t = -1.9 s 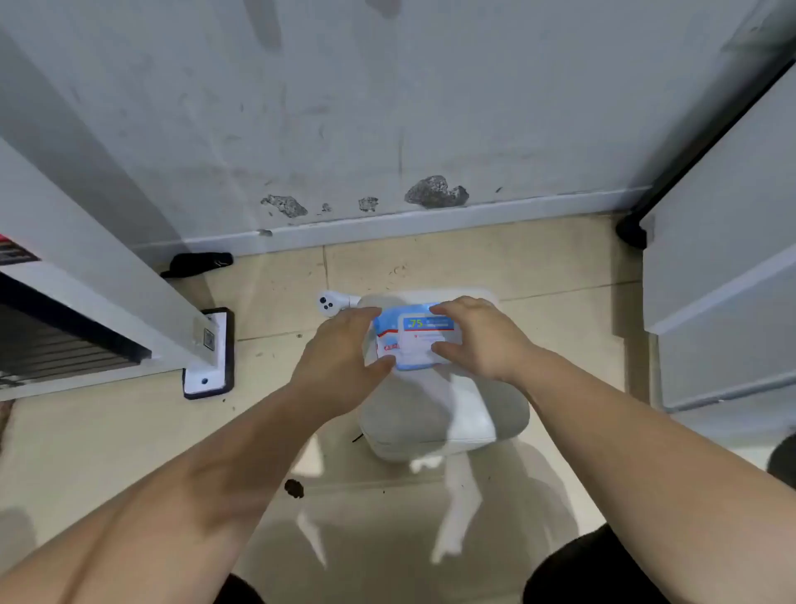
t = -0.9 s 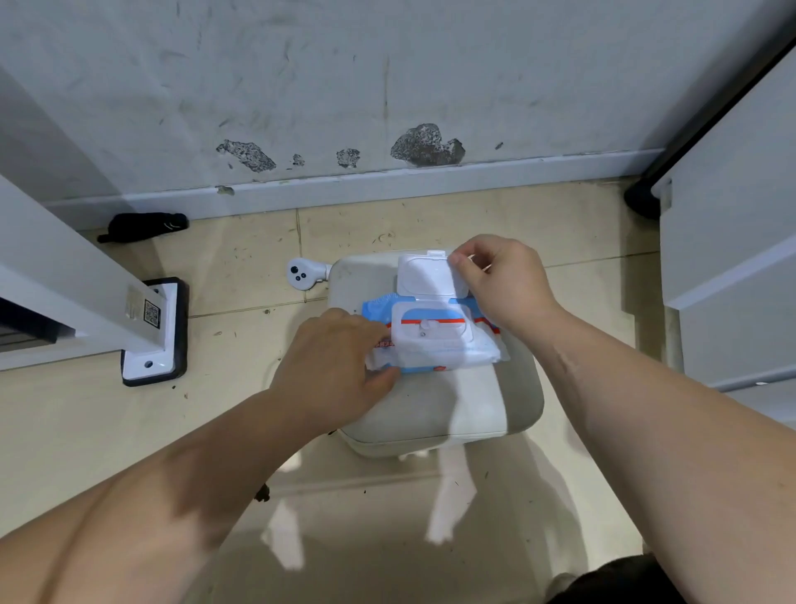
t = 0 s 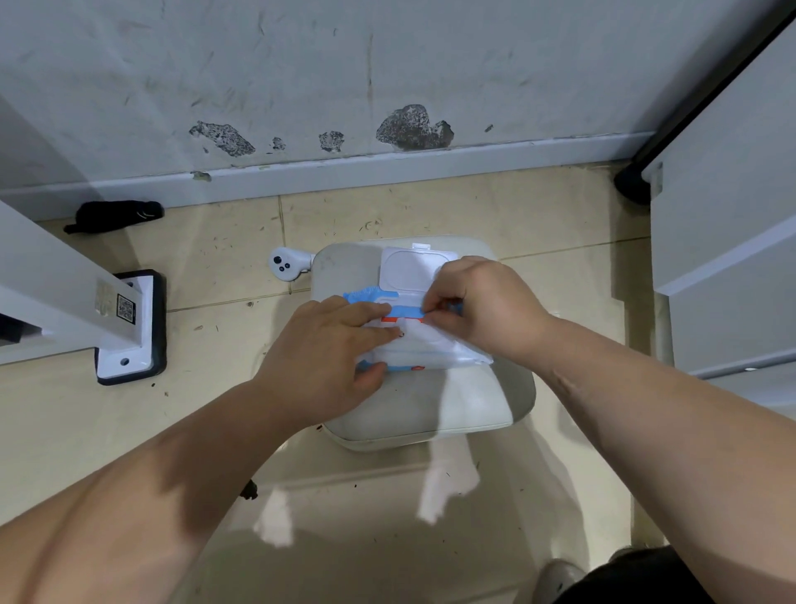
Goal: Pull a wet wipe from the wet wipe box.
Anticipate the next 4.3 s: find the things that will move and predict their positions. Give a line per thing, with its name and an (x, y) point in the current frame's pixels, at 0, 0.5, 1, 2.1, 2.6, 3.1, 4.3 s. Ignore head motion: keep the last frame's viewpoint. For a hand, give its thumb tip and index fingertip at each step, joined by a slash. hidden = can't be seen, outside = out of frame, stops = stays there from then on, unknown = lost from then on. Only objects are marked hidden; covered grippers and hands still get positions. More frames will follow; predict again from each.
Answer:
right hand: (431, 316)/(427, 314) (416, 322)/(419, 332) (417, 310)/(427, 319) (434, 309)/(436, 309) (410, 319)/(408, 320) (413, 325)/(401, 298) (449, 262)/(454, 273)

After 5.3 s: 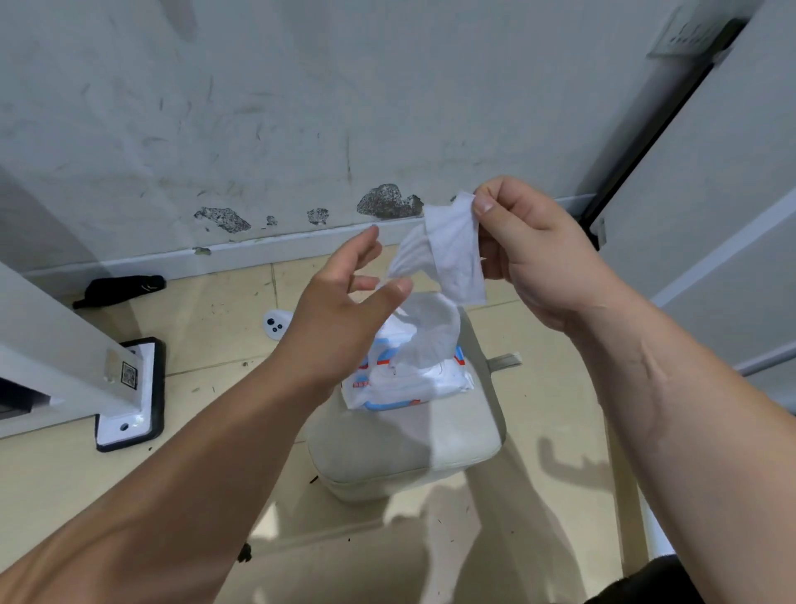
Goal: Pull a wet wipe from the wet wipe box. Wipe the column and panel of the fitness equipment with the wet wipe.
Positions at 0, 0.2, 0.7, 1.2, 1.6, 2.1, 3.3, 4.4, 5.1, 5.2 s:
white wet wipe: (444, 249) (412, 202) hidden hidden hidden hidden hidden hidden hidden hidden
left hand: (401, 281)/(383, 231) (368, 203)/(375, 212) unknown
right hand: (473, 200)/(470, 221) (450, 142)/(451, 159) unknown

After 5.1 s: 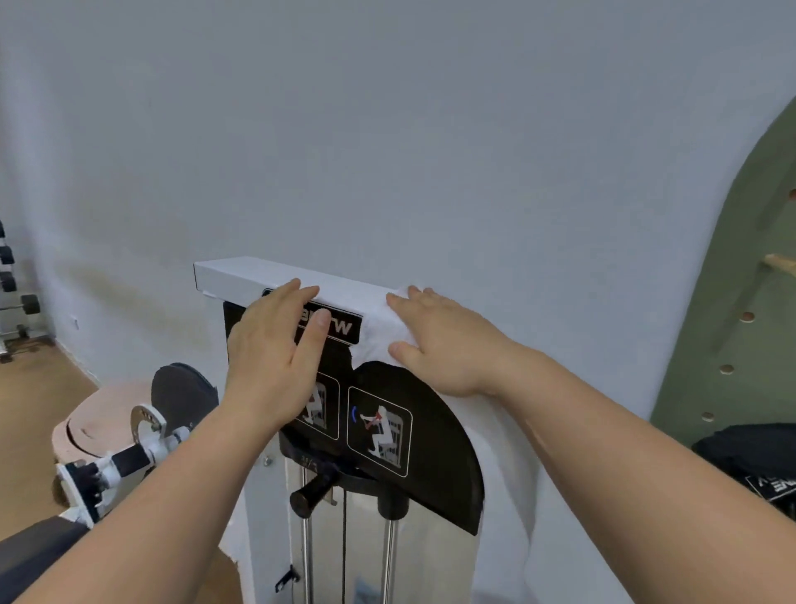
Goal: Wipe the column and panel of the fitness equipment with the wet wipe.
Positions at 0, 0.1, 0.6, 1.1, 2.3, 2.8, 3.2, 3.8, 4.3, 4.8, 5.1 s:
white wet wipe: (382, 331) (359, 323) (259, 291) (249, 288) (208, 281) (221, 333) (237, 375) (221, 338) (231, 356) (273, 387) (290, 336)
left hand: (316, 310)/(314, 287) (279, 305)/(283, 287) (216, 296)/(234, 273) (188, 309)/(211, 291) (199, 341)/(208, 314) (222, 388)/(215, 358) (209, 414)/(219, 374) (208, 407)/(220, 372) (206, 409)/(212, 369) (224, 400)/(229, 352) (253, 407)/(259, 356)
right hand: (393, 339)/(391, 288) (362, 335)/(366, 287) (252, 301)/(254, 264) (243, 303)/(245, 259) (215, 284)/(201, 251) (218, 361)/(207, 309) (235, 406)/(217, 354) (221, 366)/(196, 312) (229, 380)/(208, 337) (282, 412)/(253, 370) (297, 367)/(281, 312)

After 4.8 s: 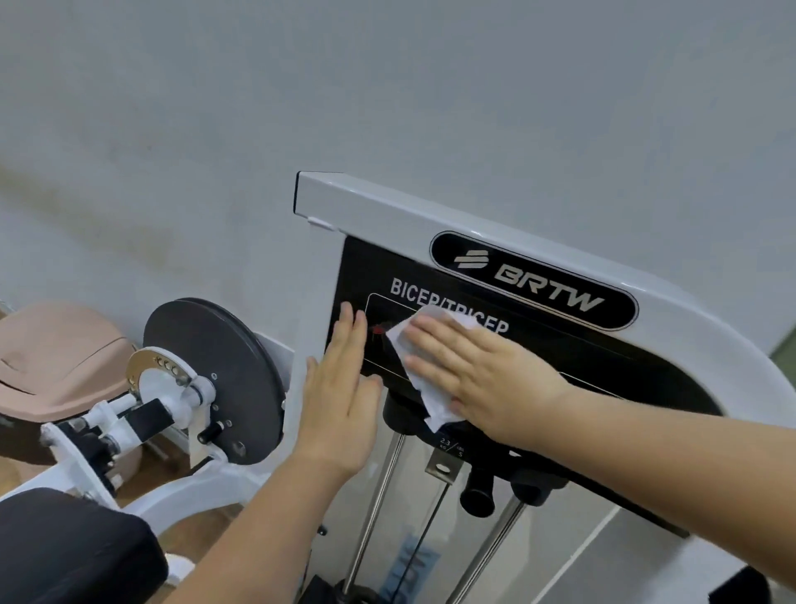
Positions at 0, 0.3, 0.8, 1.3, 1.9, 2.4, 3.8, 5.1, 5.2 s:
white wet wipe: (430, 361) (481, 302) (535, 383) (624, 416) (720, 441) (789, 401) (750, 489) hidden hidden
left hand: (368, 374)/(363, 309) (405, 384)/(404, 317) (468, 401)/(456, 322) (539, 429)/(524, 340) (705, 522)/(693, 416) outside/(780, 370) outside (788, 573)/(778, 493) (754, 602)/(763, 523)
right hand: (439, 392)/(406, 337) (483, 342)/(476, 269) (542, 421)/(525, 354) (642, 448)/(626, 379) (710, 463)/(769, 401) outside/(760, 366) (740, 511)/(769, 448) outside/(755, 485) (744, 586)/(709, 531)

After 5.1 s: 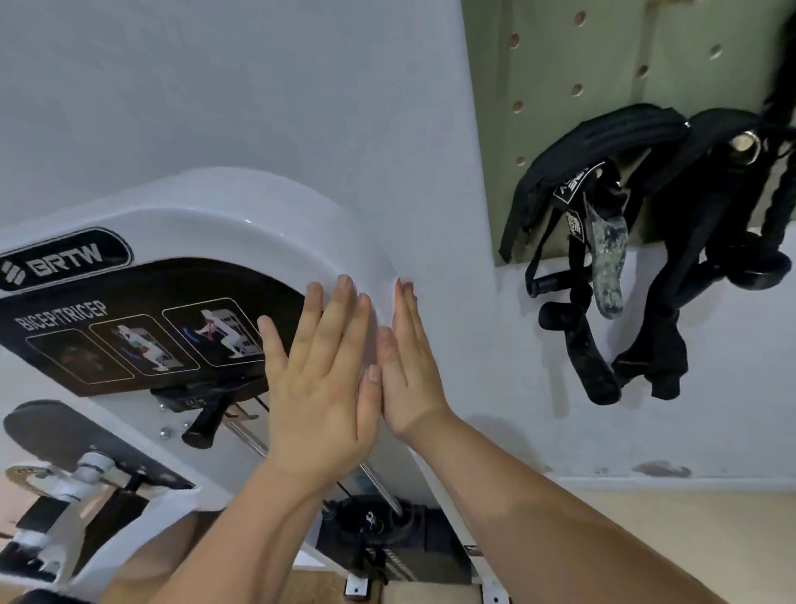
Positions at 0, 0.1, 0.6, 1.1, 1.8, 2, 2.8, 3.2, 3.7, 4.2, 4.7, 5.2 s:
white wet wipe: hidden hidden (424, 345) (439, 347) (450, 414) (451, 418) (458, 432) (471, 454) (479, 485) (484, 498) (488, 524) (498, 541)
left hand: (368, 356)/(356, 294) (389, 384)/(380, 318) (388, 406)/(402, 345) (387, 421)/(399, 351) (395, 458)/(408, 383) (398, 473)/(413, 399) (439, 498)/(444, 450) (441, 514)/(445, 483) (464, 549)/(467, 517) (461, 556)/(457, 521) (477, 579)/(484, 545) (503, 598)/(505, 564)
right hand: (383, 325)/(401, 282) (402, 371)/(421, 332) (415, 393)/(414, 349) (419, 381)/(422, 348) (433, 429)/(446, 403) (432, 383)/(440, 363) (453, 481)/(448, 432) (472, 501)/(458, 448) (480, 525)/(467, 478) (485, 538)/(471, 494) (484, 557)/(487, 526) (493, 547)/(494, 537)

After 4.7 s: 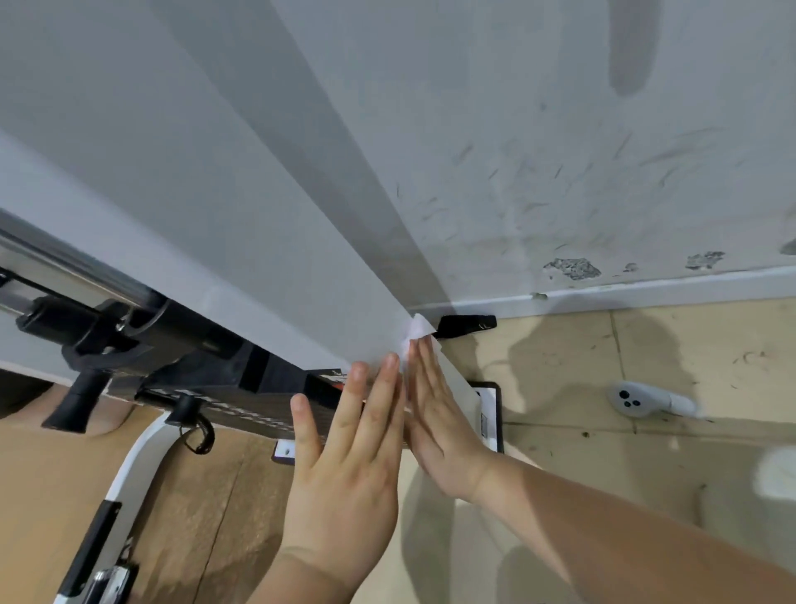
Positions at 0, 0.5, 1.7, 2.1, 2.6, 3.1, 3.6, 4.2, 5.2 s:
white wet wipe: (419, 334) (480, 383) (431, 341) (232, 174) hidden hidden hidden hidden hidden
left hand: (365, 445)/(388, 372) (453, 477)/(468, 415) (372, 439)/(406, 369) (168, 382)/(39, 222) unknown
right hand: (399, 399)/(419, 340) (466, 391)/(477, 379) (404, 386)/(431, 334) (150, 327)/(251, 182) unknown

